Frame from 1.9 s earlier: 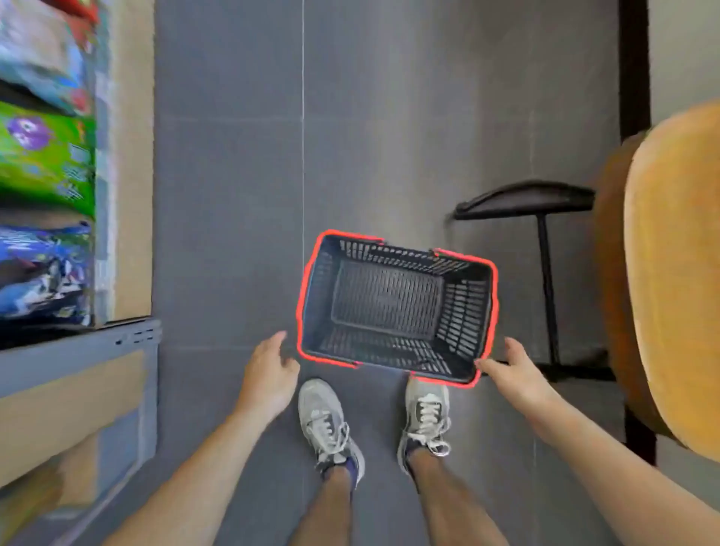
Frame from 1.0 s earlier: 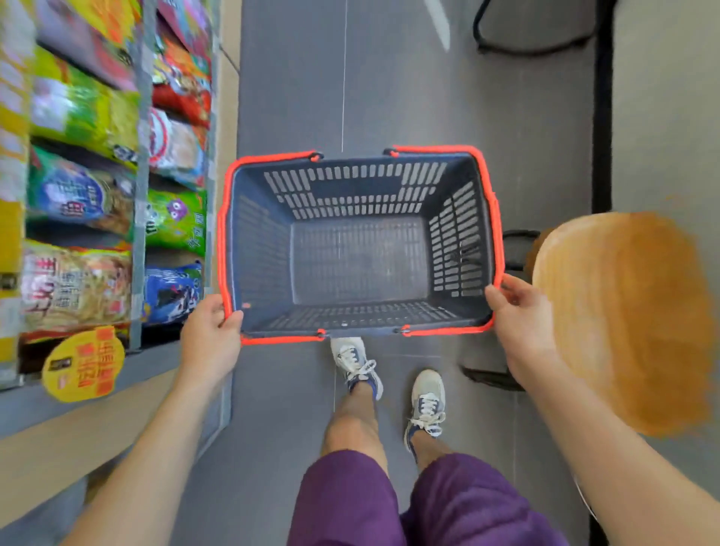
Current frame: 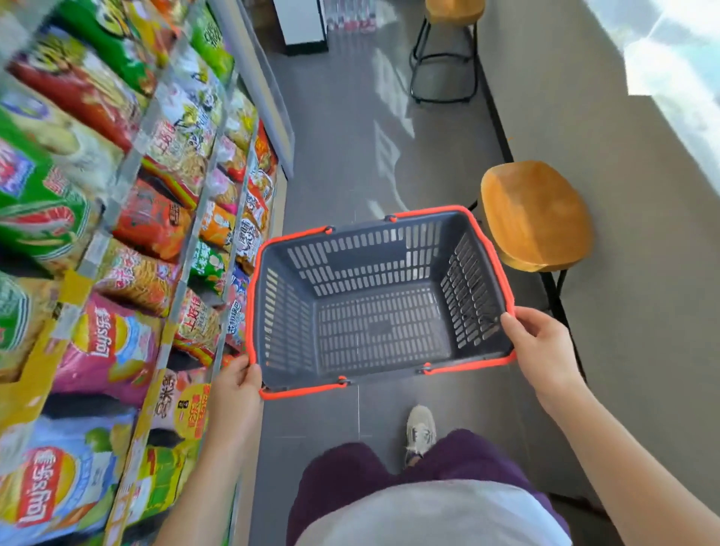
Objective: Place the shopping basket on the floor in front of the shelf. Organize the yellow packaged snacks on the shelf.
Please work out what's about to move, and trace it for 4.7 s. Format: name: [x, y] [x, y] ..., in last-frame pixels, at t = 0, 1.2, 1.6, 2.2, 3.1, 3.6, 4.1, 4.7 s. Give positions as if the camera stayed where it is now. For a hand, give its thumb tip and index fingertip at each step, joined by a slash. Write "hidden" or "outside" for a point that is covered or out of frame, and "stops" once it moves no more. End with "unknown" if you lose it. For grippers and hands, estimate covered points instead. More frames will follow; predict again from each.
black shopping basket with red handles: [378, 306] [337, 50] [317, 41] [295, 63] [311, 164] [307, 185] [302, 159] [302, 159]
left hand: [256, 363]/[263, 355] [290, 113]/[290, 98] [295, 104]/[296, 95] [316, 108]/[311, 107] [334, 195]/[329, 192] [327, 216]/[322, 216] [300, 151]/[297, 148] outside
right hand: [506, 316]/[494, 317] [402, 31]/[397, 27] [359, 7]/[360, 8] [310, 22]/[312, 29] [321, 133]/[319, 136] [319, 157]/[313, 161] [300, 106]/[295, 107] outside

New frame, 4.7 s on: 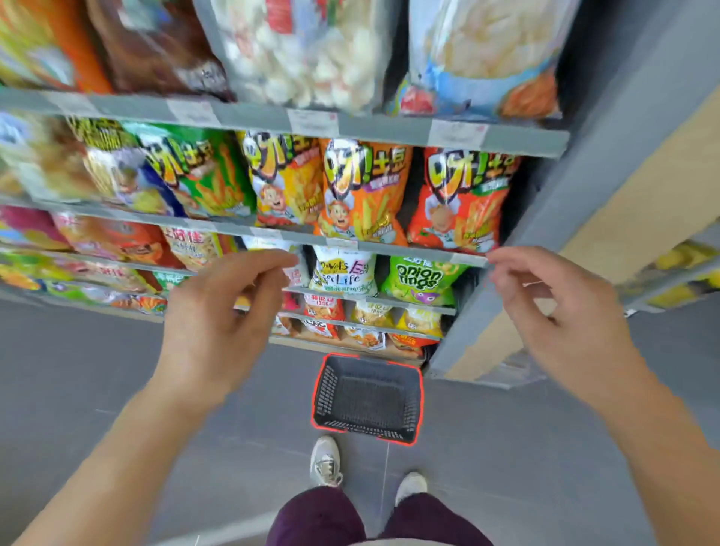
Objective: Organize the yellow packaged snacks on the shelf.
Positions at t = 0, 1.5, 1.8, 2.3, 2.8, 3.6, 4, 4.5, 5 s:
left hand: [278, 271]/[301, 258] outside unknown
right hand: [499, 273]/[483, 257] outside outside unknown

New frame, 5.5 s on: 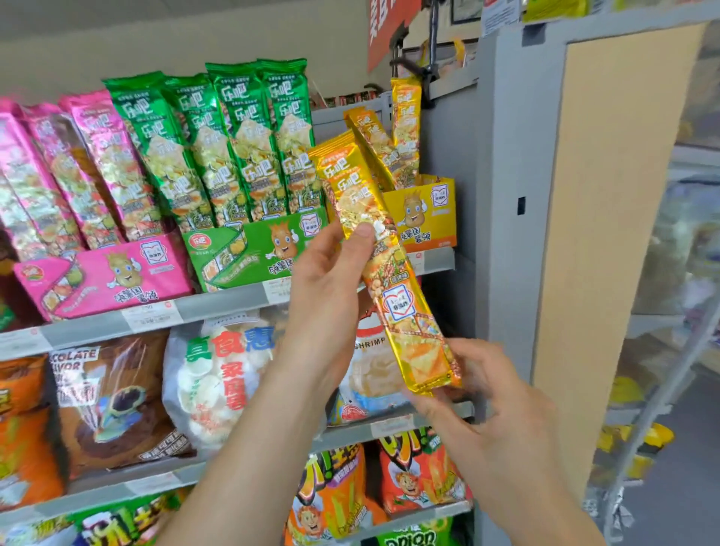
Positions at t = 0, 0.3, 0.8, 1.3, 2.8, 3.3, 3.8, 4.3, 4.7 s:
long yellow snack pack: [382, 265] [428, 250] [413, 216] [393, 46] [511, 246] [482, 284] [464, 293] [472, 290] [478, 302]
long yellow snack pack: [375, 150] [375, 150] hidden hidden [401, 146] [414, 123] [414, 123] hidden hidden
left hand: [368, 230]/[379, 225] [413, 206]/[406, 187] [391, 96]/[411, 103] [427, 31]/[414, 28] [421, 154]/[410, 166] [450, 160]/[458, 157] [420, 165]/[439, 173] [459, 159]/[475, 167] [443, 134]/[448, 155]
right hand: [393, 403]/[429, 344] [453, 302]/[438, 265] [432, 282]/[411, 248] [424, 70]/[389, 102] [473, 278]/[520, 219] [465, 277]/[484, 240] [457, 314]/[446, 276] [485, 324]/[458, 315] [523, 340]/[470, 351]

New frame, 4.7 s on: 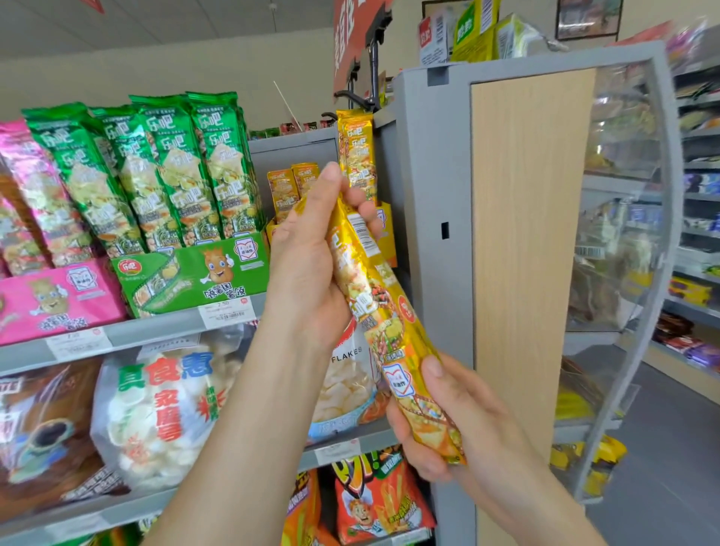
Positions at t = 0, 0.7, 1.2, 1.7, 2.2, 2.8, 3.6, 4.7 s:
long yellow snack pack: [382, 326] [407, 276] [373, 259] [391, 249] [371, 237] [344, 212] [321, 60] [357, 149]
long yellow snack pack: [358, 169] [358, 169] [358, 169] [358, 169] [358, 169] [358, 169] [347, 170] [275, 20]
left hand: [345, 166]/[354, 185] [434, 288]/[430, 282] [362, 231]/[373, 242] [422, 287]/[406, 263] [383, 269]/[399, 259] [374, 257]/[352, 216] [316, 129]/[325, 114] outside
right hand: [421, 365]/[381, 376] [438, 335]/[419, 333] [429, 371]/[416, 344] [439, 356]/[448, 321] [423, 363]/[444, 339] [380, 350]/[397, 275] [323, 35]/outside [355, 63]/[348, 58]

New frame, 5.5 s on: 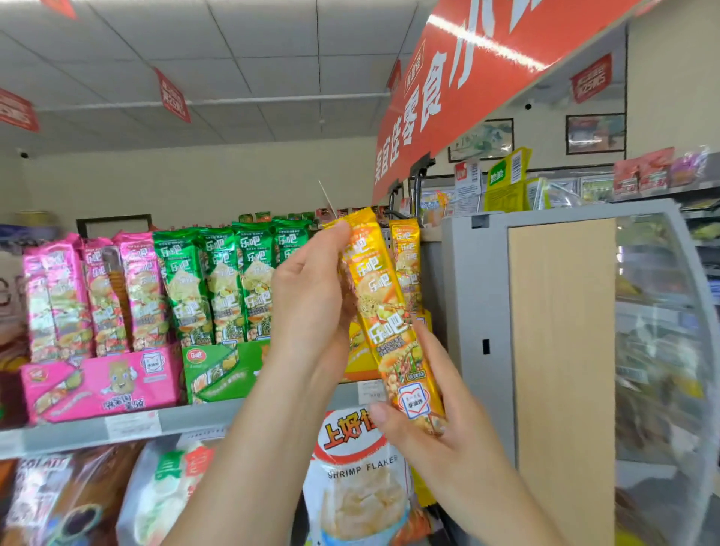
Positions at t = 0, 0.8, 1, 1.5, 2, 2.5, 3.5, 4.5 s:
long yellow snack pack: [391, 338] [427, 389] [427, 404] [440, 375] [449, 352] [404, 345] [412, 343] [384, 362]
left hand: [350, 228]/[367, 238] [397, 247]/[408, 263] [371, 238]/[391, 252] [422, 261]/[406, 245] [480, 366]/[461, 355] [388, 300]/[402, 307] [430, 372]/[406, 348] [374, 323]/[378, 323]
right hand: [371, 409]/[404, 314] [430, 446]/[449, 366] [457, 443]/[418, 414] [470, 440]/[444, 413] [483, 420]/[458, 408] [438, 473]/[437, 424] [454, 476]/[454, 466] [414, 471]/[443, 409]

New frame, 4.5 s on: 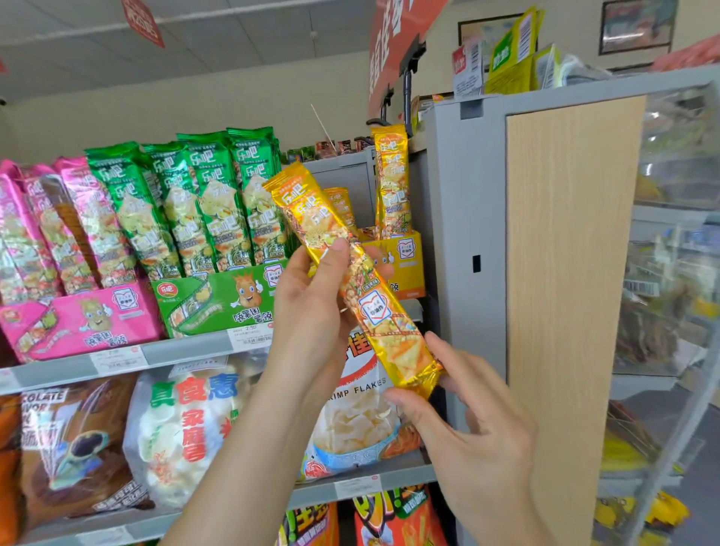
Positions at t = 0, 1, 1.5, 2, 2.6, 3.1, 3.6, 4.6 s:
long yellow snack pack: [354, 281] [411, 235] [449, 118] [372, 120] [386, 195] [379, 192] [374, 189] [389, 212]
long yellow snack pack: hidden hidden hidden hidden [349, 208] [317, 66] [279, 182] [355, 306]
left hand: [347, 241]/[352, 242] [344, 146]/[362, 147] [400, 200]/[369, 165] [361, 210]/[351, 225] [355, 229]/[345, 228] [338, 83]/[292, 32] [297, 162]/[287, 152] [308, 199]/[333, 221]
right hand: [390, 390]/[422, 329] [398, 318]/[418, 260] [427, 204]/[440, 173] [360, 189]/[386, 166] [371, 227]/[383, 191] [360, 223]/[355, 181] [334, 218]/[343, 211] [372, 377]/[366, 336]

